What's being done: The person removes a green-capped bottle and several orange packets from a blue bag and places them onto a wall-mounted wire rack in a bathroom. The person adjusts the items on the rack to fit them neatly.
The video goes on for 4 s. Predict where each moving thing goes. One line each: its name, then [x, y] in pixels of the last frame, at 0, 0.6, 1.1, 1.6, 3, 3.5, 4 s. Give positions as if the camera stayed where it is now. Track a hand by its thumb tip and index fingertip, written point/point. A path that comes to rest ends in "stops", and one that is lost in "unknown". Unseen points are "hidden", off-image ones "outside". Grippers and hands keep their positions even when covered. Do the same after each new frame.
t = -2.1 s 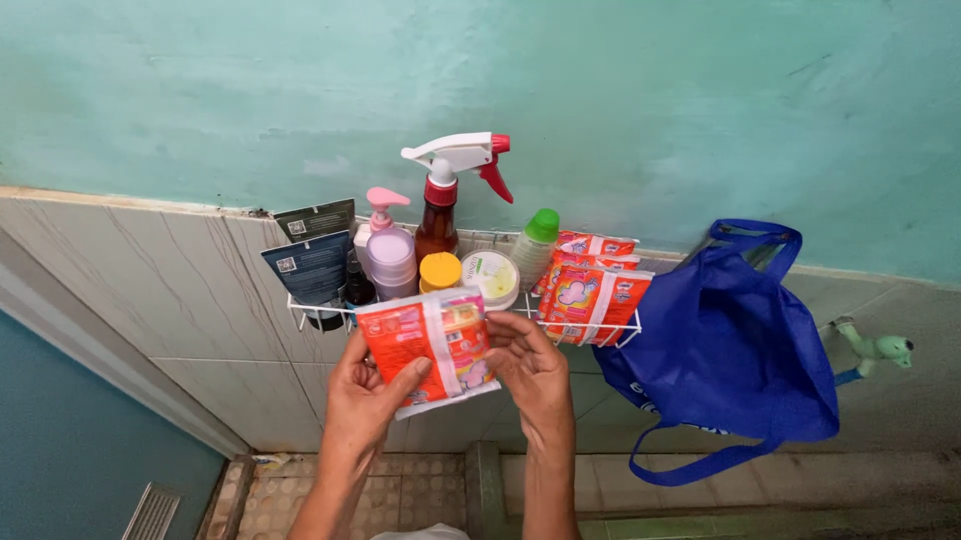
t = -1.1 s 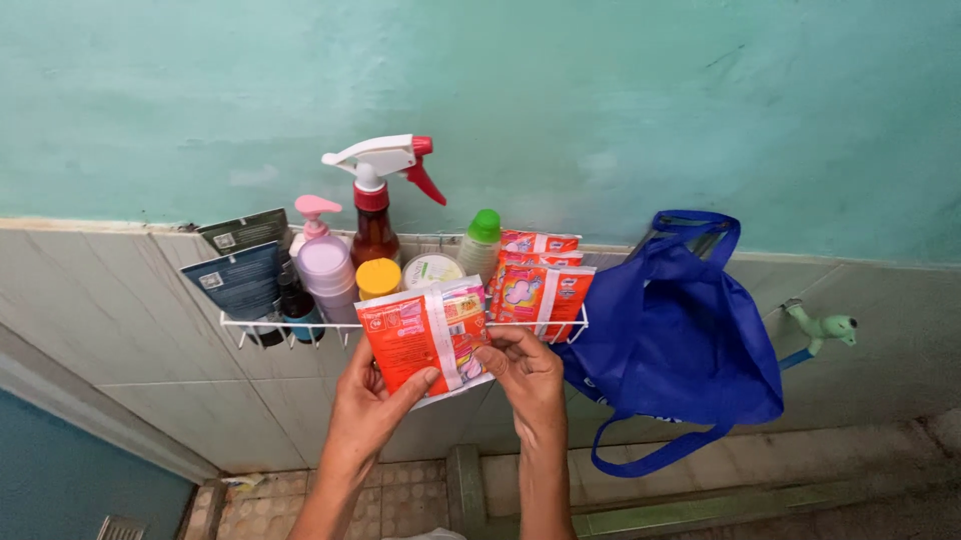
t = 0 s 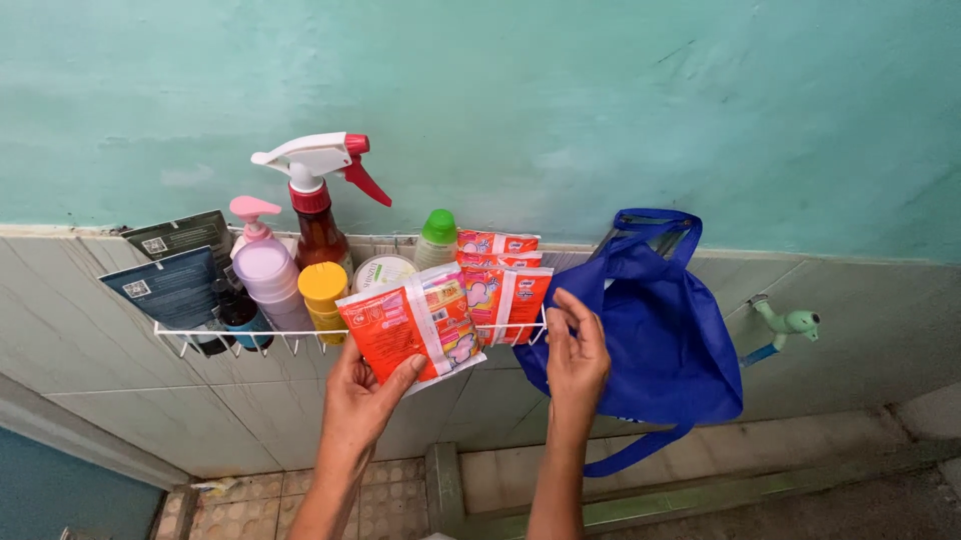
orange packet bundle: [411, 328] [397, 323] [379, 323] [376, 320] [369, 323] stops
orange packet: [506, 303] [500, 305] [483, 309] [543, 290] [470, 295] [473, 297] [488, 284]
left hand: [417, 360]/[395, 326] [406, 354]/[382, 322] [390, 354]/[367, 325] [386, 353]/[362, 323] [382, 355]/[357, 327] stops
right hand: [558, 316]/[562, 295] [526, 310]/[544, 293] [514, 309]/[530, 299] [587, 285]/[608, 276] [523, 292]/[556, 254] [502, 296]/[520, 284] [533, 282]/[536, 282]

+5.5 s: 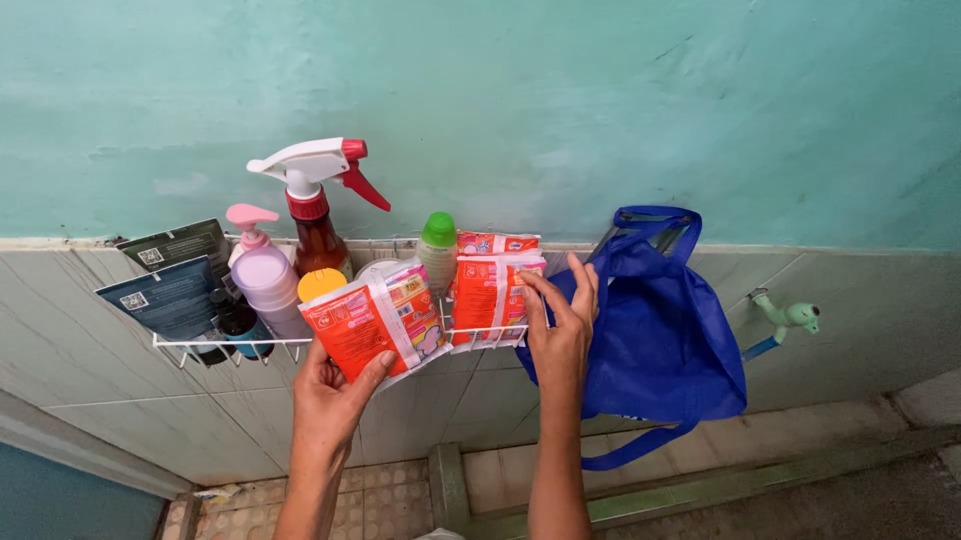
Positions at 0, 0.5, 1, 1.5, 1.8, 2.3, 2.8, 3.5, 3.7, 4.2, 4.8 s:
orange packet bundle: [377, 324] [379, 326] [386, 331] [397, 336] [410, 327] [415, 362] [400, 371] [414, 354] [418, 350] [443, 350] [475, 365]
left hand: [386, 357]/[363, 327] [390, 358]/[368, 329] [390, 360]/[371, 328] [400, 372]/[379, 331] [401, 387]/[365, 316] [386, 404]/[370, 340] [356, 429]/[352, 345] [384, 417]/[372, 348] [393, 410]/[377, 341] [426, 406]/[416, 345] [458, 421]/[447, 361]
right hand: [530, 291]/[525, 276] [535, 304]/[536, 283] [511, 335]/[509, 313] [445, 369]/[455, 331] [458, 360]/[472, 327] [468, 366]/[480, 323] [457, 352]/[464, 336] [467, 341]/[474, 328] [481, 337]/[486, 321] [450, 359]/[487, 310] [503, 353]/[539, 311]

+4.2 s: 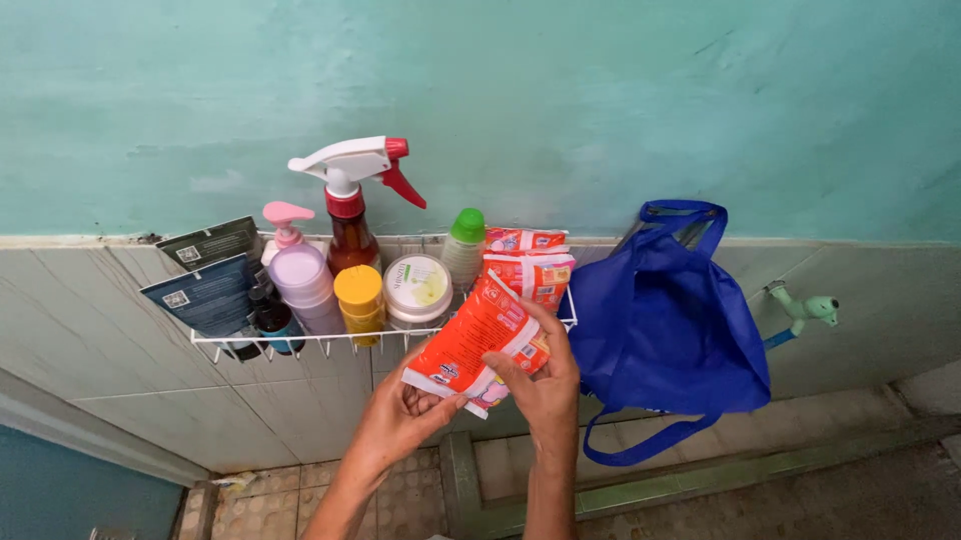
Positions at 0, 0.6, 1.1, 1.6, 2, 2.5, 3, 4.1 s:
orange packet bundle: [479, 345] [511, 360] [532, 371] [531, 371] [527, 368] [541, 385] [533, 382] [520, 354]
left hand: [463, 400]/[450, 339] [494, 415]/[480, 355] [496, 405]/[489, 364] [493, 409]/[484, 369] [488, 404]/[474, 368] [507, 432]/[489, 370] [512, 426]/[480, 372] [507, 409]/[475, 347]
right hand: [489, 355]/[524, 306] [541, 348]/[575, 306] [555, 363]/[604, 301] [570, 349]/[602, 300] [561, 357]/[590, 302] [575, 369]/[606, 313] [574, 385]/[597, 322] [536, 370]/[573, 307]

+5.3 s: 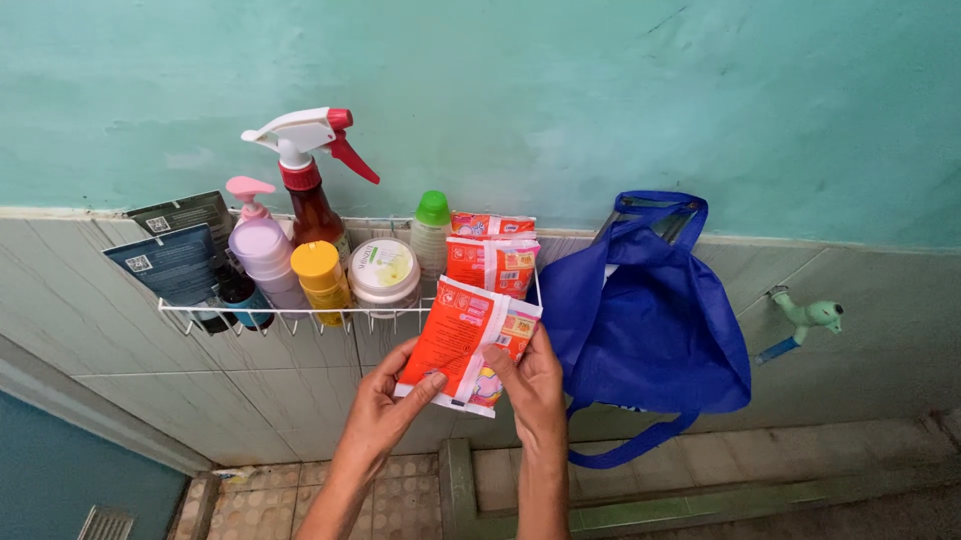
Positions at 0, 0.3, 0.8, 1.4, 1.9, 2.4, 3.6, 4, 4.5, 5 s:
orange packet bundle: [468, 345] [469, 344] [475, 359] [464, 376] [472, 377] [473, 380] [459, 377] [463, 384] [452, 375] [463, 370]
left hand: [442, 376]/[439, 338] [442, 375]/[441, 338] [450, 402]/[437, 332] [432, 380]/[423, 338] [448, 381]/[445, 342] [448, 362]/[446, 350] [450, 380]/[445, 351] [454, 389]/[449, 361] [440, 376]/[434, 345] [451, 396]/[449, 351]
right hand: [489, 349]/[505, 316] [500, 340]/[504, 309] [508, 352]/[507, 321] [493, 376]/[491, 329] [502, 356]/[497, 339] [499, 361]/[498, 350] [494, 375]/[503, 342] [521, 355]/[514, 352] [519, 354]/[512, 331] [514, 354]/[513, 347]

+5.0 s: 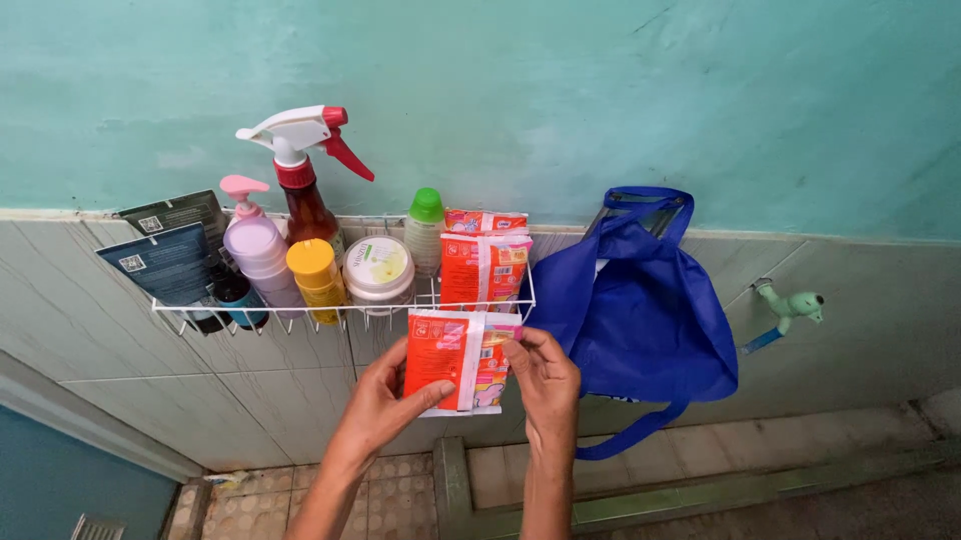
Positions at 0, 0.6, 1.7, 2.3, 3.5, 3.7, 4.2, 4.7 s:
orange packet bundle: [461, 361] [439, 339] [450, 329] [475, 342] [493, 324] [511, 313] [528, 294] [522, 268]
left hand: [450, 385]/[446, 343] [432, 361]/[423, 322] [439, 367]/[429, 318] [455, 394]/[445, 326] [434, 369]/[425, 311] [426, 364]/[423, 310] [418, 344]/[414, 293] [413, 318]/[412, 271]
right hand: [510, 346]/[509, 339] [472, 368]/[485, 325] [492, 353]/[501, 311] [509, 349]/[516, 327] [529, 343]/[538, 317] [546, 332]/[558, 308] [559, 319]/[574, 297] [554, 291]/[572, 267]

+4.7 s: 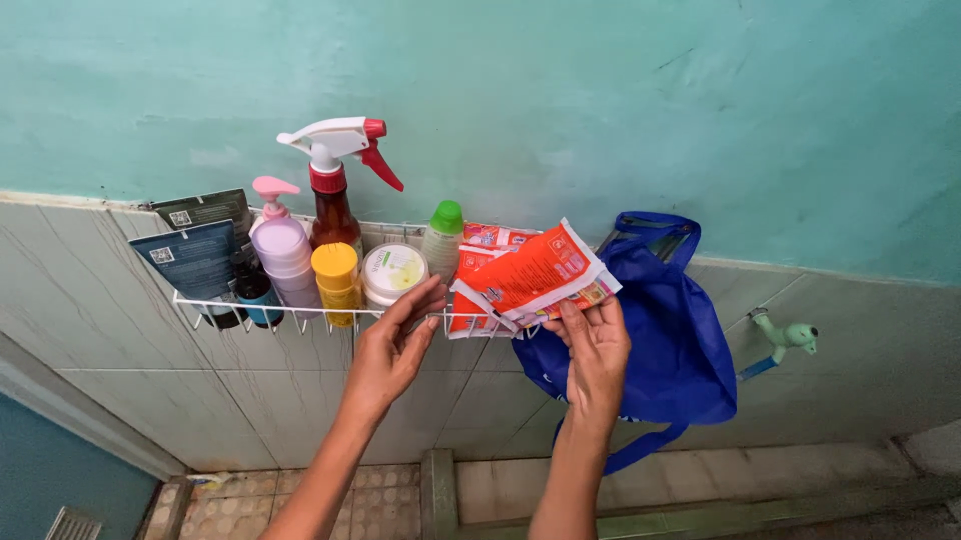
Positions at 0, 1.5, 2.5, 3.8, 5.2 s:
orange packet bundle: [536, 278] [521, 274] [515, 271] stops
left hand: [431, 321]/[432, 276] [446, 292]/[453, 252] [452, 283]/[471, 258] [453, 281]/[465, 241] [459, 295]/[463, 251]
right hand: [567, 300]/[584, 279] [547, 286]/[561, 264] [540, 284]/[553, 257] [533, 292]/[540, 268] [548, 301]/[577, 263]

